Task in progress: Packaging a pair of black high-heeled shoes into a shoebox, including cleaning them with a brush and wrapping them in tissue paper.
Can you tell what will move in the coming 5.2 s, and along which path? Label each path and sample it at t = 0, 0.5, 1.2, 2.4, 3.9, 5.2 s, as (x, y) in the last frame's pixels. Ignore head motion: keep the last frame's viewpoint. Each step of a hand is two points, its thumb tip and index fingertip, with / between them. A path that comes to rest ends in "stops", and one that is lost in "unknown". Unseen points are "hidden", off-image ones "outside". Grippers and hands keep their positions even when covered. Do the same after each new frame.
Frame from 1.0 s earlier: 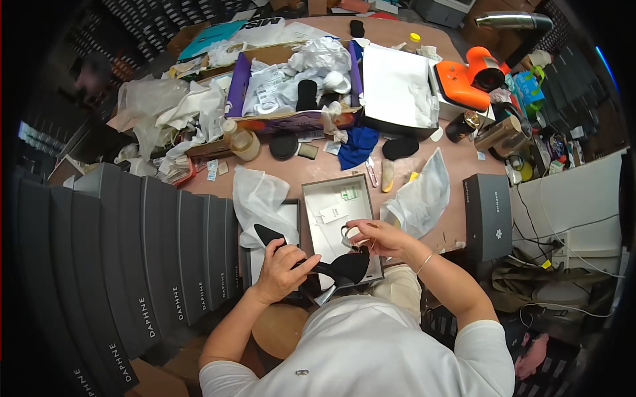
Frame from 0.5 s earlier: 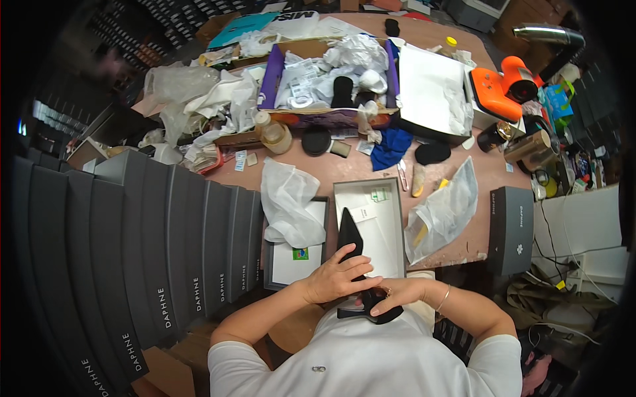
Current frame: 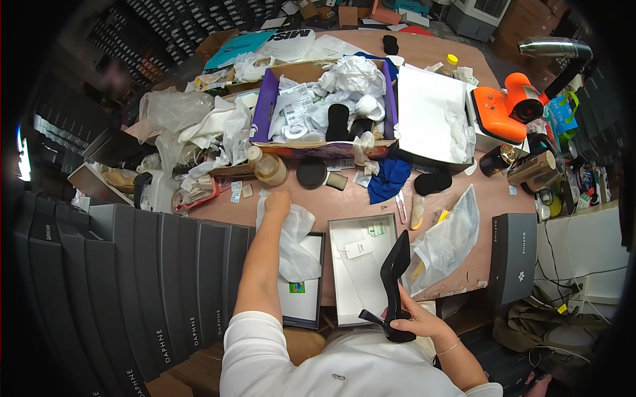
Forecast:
black high-heeled shoe: (394, 286) (395, 316) (372, 335) (412, 318) (293, 275) (349, 267)
white translucent shoe bag: (294, 238) (321, 241) (323, 300) (409, 327) (296, 274) (352, 266)
left hand: (286, 198)/(285, 192) (310, 242)/(306, 245) (336, 301)/(344, 302) (369, 339)/(370, 340) (322, 295)/(322, 280) (361, 272)/(364, 271)
right hand: (392, 324)/(394, 280) (429, 355)/(386, 306) (419, 343)/(376, 343) (435, 304)/(412, 296) (373, 316)/(368, 295) (353, 307)/(360, 283)

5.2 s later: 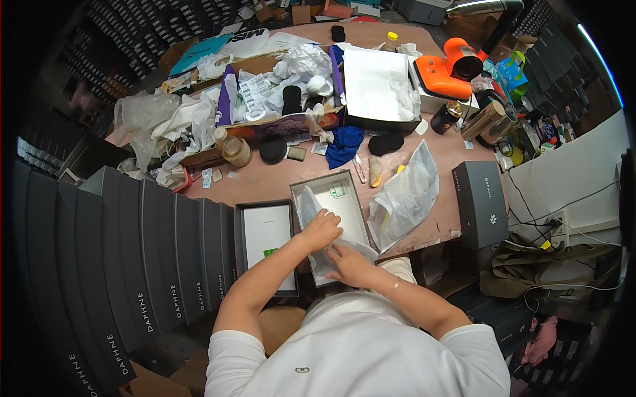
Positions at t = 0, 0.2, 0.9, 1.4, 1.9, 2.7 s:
shoe wrapped in white bag: (405, 198) (405, 198) (422, 210) (350, 217) (329, 224) hidden
gray shoebox lid: (265, 243) (265, 243) (265, 243) (265, 243) (266, 248) (327, 224)
left hand: (331, 237)/(334, 236) (330, 247)/(331, 244) (383, 211)/(391, 220) (331, 208)/(302, 185) (296, 264)/(287, 263) (304, 234)/(308, 234)
right hand: (329, 270)/(331, 245) (346, 267)/(350, 243) (429, 202)/(422, 198) (372, 261)/(380, 221) (353, 250)/(354, 226) (347, 217)/(353, 208)

